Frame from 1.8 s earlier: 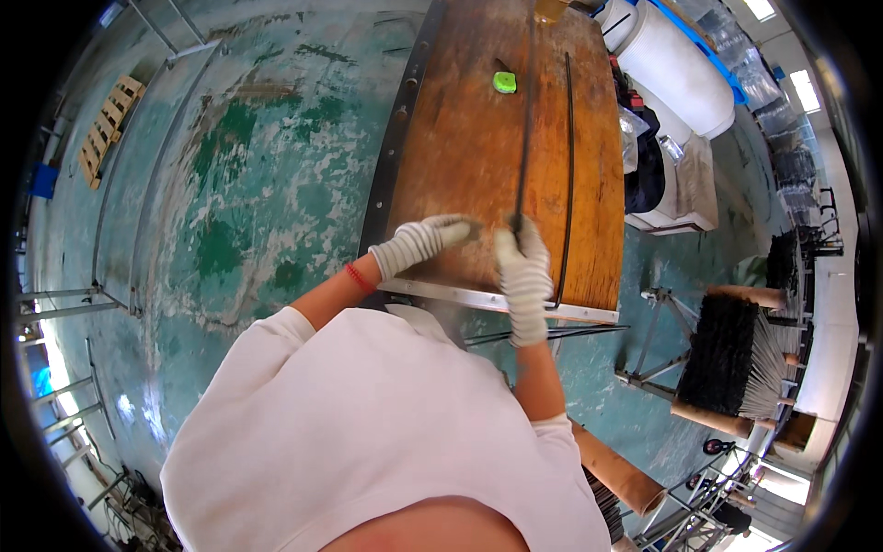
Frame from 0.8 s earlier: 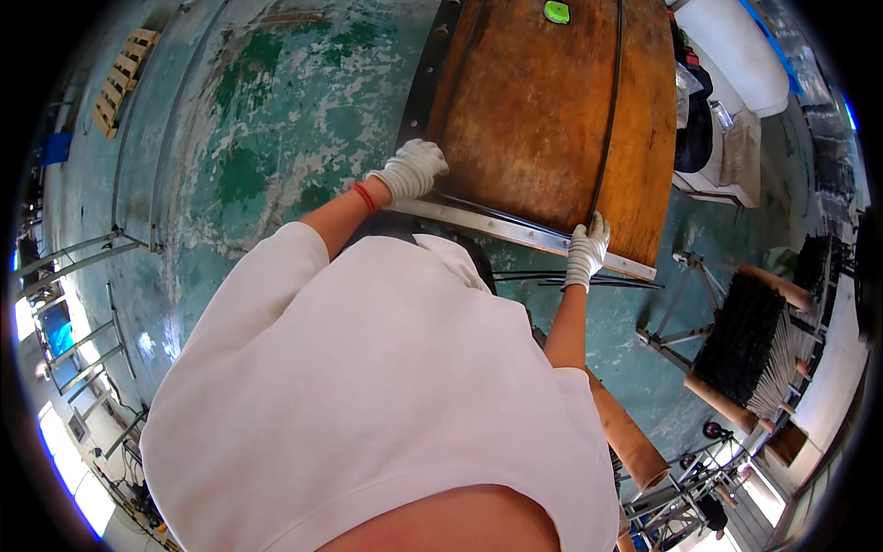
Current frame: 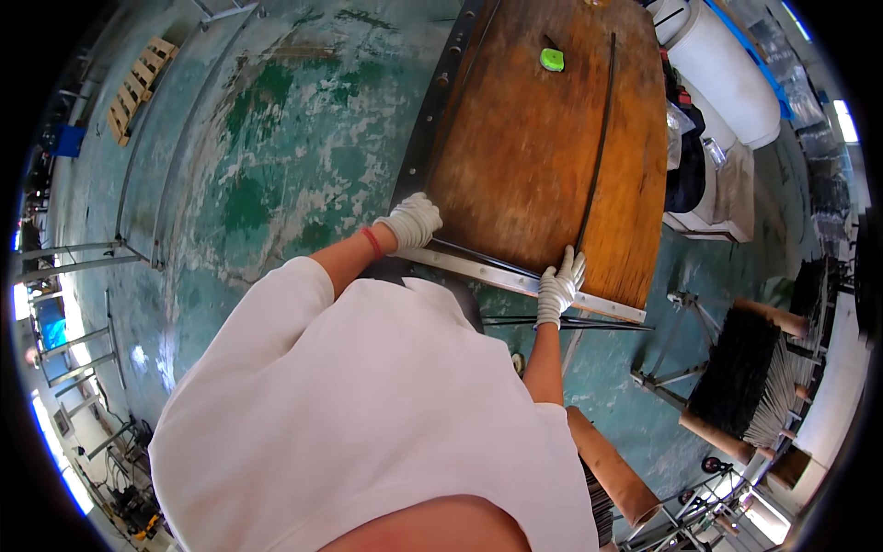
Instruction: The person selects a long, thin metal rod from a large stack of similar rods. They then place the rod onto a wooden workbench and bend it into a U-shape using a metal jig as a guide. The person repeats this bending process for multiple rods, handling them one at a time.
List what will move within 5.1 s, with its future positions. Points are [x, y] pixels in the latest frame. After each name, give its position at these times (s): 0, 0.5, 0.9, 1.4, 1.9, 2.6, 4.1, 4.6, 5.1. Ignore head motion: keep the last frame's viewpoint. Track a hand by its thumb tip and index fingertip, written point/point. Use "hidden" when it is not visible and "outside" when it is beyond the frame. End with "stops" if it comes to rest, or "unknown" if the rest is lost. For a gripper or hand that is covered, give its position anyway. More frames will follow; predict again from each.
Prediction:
left hand: [425, 232]/[427, 230] [440, 183]/[456, 169] [446, 158]/[461, 136] [441, 149]/[460, 132] [442, 158]/[453, 138] [437, 192]/[444, 175] [432, 256]/[426, 250] [450, 256]/[459, 253] [446, 254]/[455, 250]
right hand: [554, 269]/[571, 247] [558, 273]/[570, 242] [574, 265]/[588, 248] [576, 260]/[589, 243] [576, 264]/[589, 243] [570, 260]/[584, 241] [497, 279]/[491, 266] [506, 281]/[506, 258] [506, 279]/[503, 262]

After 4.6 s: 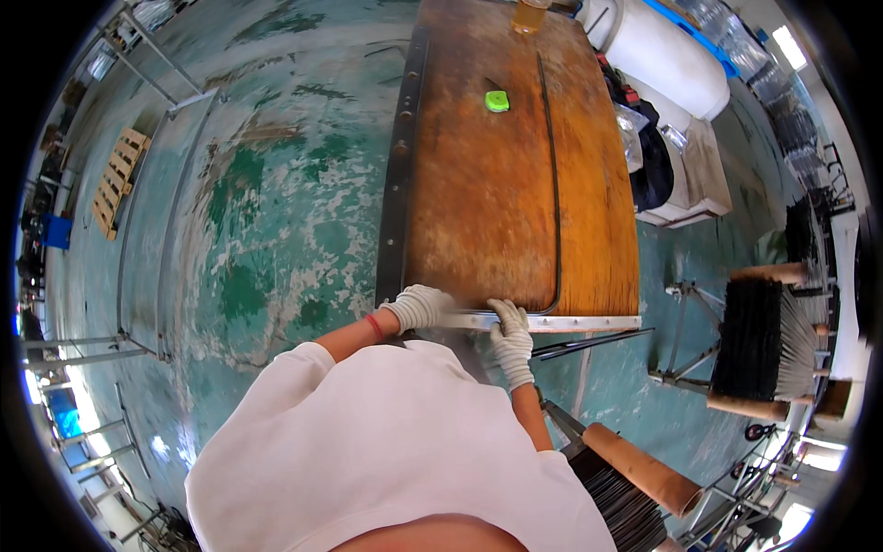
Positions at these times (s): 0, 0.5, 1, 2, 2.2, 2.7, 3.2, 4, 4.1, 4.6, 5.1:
U-shaped black metal rod: [479, 309] [474, 309] [482, 306] [477, 310] [480, 311] [497, 309] [459, 281] [322, 258] [314, 246] [322, 220] [367, 230]
left hand: [441, 312]/[448, 308] [436, 311]/[444, 306] [442, 312]/[447, 302] [447, 313]/[446, 307] [448, 311]/[447, 307] [451, 311]/[453, 304] [409, 279]/[411, 270] [296, 299]/[298, 301] [295, 288]/[296, 291] [312, 242]/[315, 251] [366, 241]/[362, 243]
right hand: [498, 324]/[493, 302] [497, 322]/[491, 307] [563, 347]/[562, 337] [541, 290]/[561, 281] [556, 284]/[569, 276] [568, 243]/[562, 243] [540, 166]/[517, 160] [336, 177]/[338, 181] [335, 170]/[337, 179] [436, 200]/[429, 201] [506, 271]/[501, 266]

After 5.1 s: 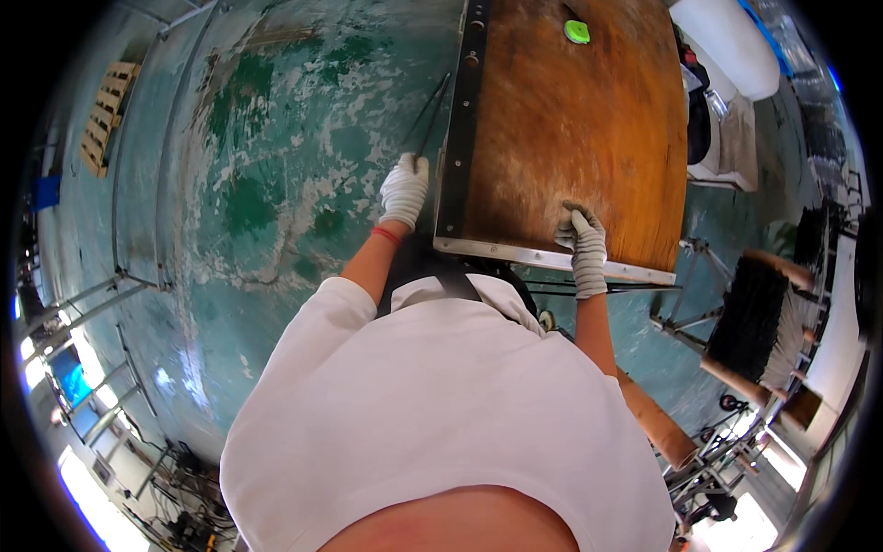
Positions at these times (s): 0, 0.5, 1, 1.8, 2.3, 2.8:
U-shaped black metal rod: [422, 145] [381, 106] [422, 121] hidden hidden hidden
U-shaped black metal rod: hidden hidden hidden [614, 296] [604, 302] [619, 343]
left hand: [421, 159]/[413, 159] [382, 118]/[372, 123] [425, 139]/[413, 142] [562, 221]/[575, 205] [581, 274]/[587, 266] [580, 277]/[585, 269]
right hand: [573, 211]/[567, 204] [599, 249]/[595, 242] [591, 257]/[587, 249] [599, 280]/[596, 281] [601, 277]/[591, 277] [613, 340]/[597, 334]

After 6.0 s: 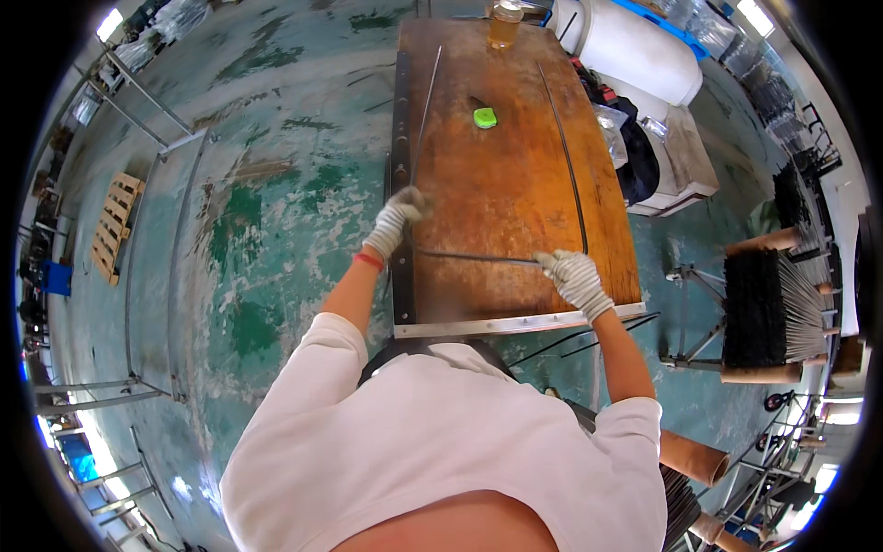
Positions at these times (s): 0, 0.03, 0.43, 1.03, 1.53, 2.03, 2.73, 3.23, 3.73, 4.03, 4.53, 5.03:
U-shaped black metal rod: [486, 258] [483, 263] [491, 285] [478, 298] [487, 314] stops
left hand: [417, 214]/[417, 202] [416, 226]/[418, 214] [423, 268]/[435, 261] [417, 297]/[432, 295] [429, 318]/[434, 318] [430, 312]/[441, 310] [431, 323]/[445, 305] [448, 320]/[449, 307] [457, 326]/[462, 317] [457, 318]/[462, 314] [456, 321]/[456, 316] [444, 323]/[447, 310]
right hand: [547, 267]/[539, 255] [544, 272]/[536, 261] [534, 285]/[530, 282] [510, 299]/[509, 289] [516, 314]/[515, 306] [526, 316]/[525, 302] [521, 318]/[513, 295] [512, 312]/[506, 292] [510, 324]/[502, 311] [510, 320]/[502, 311] [515, 319]/[507, 311] [566, 277]/[573, 278]

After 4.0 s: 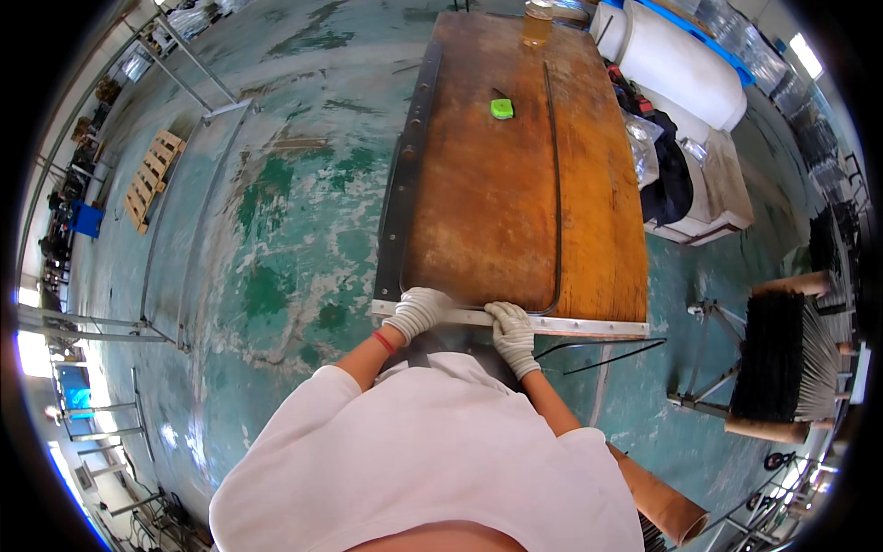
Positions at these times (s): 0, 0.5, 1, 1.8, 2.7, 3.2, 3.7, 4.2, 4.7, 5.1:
U-shaped black metal rod: [476, 308] [473, 306] [478, 305] [484, 306] [407, 291] [381, 313] [468, 301] [486, 295] [477, 302] [475, 304]
left hand: [440, 305]/[448, 303] [439, 309]/[442, 304] [425, 307]/[432, 296] [455, 318]/[464, 305] [398, 159]/[415, 156] [288, 199]/[346, 179] [377, 228]/[401, 225] [409, 268]/[398, 252] [400, 292]/[413, 278] [423, 307]/[431, 294]
right hand: [497, 318]/[489, 307] [500, 317]/[494, 307] [565, 283]/[575, 286] [563, 286]/[571, 282] [475, 261]/[460, 271] [482, 233]/[454, 240] [561, 266]/[554, 264] [568, 250]/[564, 255] [563, 264]/[565, 258] [516, 306]/[516, 302]

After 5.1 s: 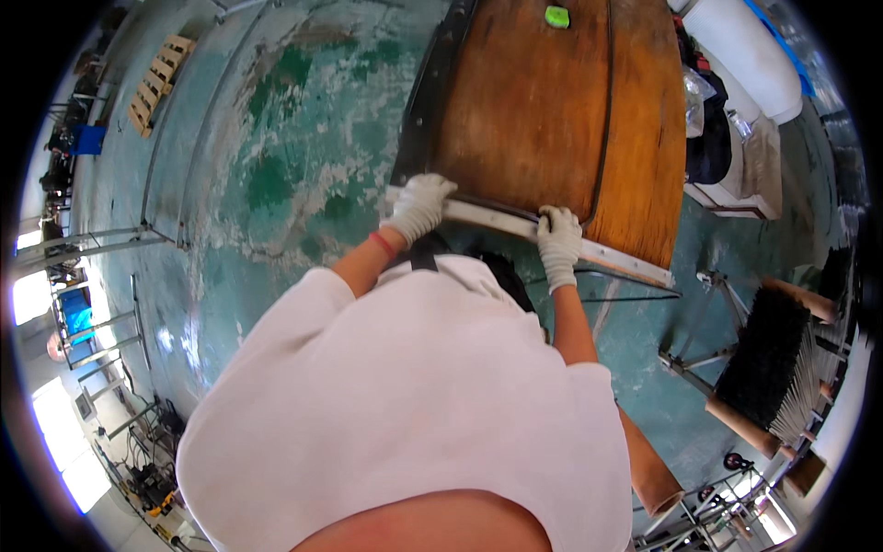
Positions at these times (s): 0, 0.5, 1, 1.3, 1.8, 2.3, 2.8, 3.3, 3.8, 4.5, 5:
U-shaped black metal rod: [499, 207] [497, 208] [497, 208] [500, 208] [502, 207] [506, 211] [509, 213] [508, 212] [517, 217] [514, 207] [341, 106]
left hand: [443, 201]/[453, 188] [432, 204]/[448, 190] [420, 207]/[445, 192] [428, 201]/[455, 171] [439, 207]/[458, 186] [445, 202]/[464, 190] [451, 205]/[463, 197] [453, 204]/[464, 196] [469, 214]/[471, 202] [469, 208]/[474, 198] [301, 158]/[302, 158]
right hand: [543, 219]/[543, 214] [539, 221]/[538, 214] [543, 226]/[542, 216] [535, 236]/[543, 208] [526, 240]/[533, 211] [566, 209]/[573, 203] [586, 208]/[597, 212] [588, 207]/[600, 211] [599, 202]/[598, 200] [602, 149]/[597, 135] [387, 13]/[386, 26]

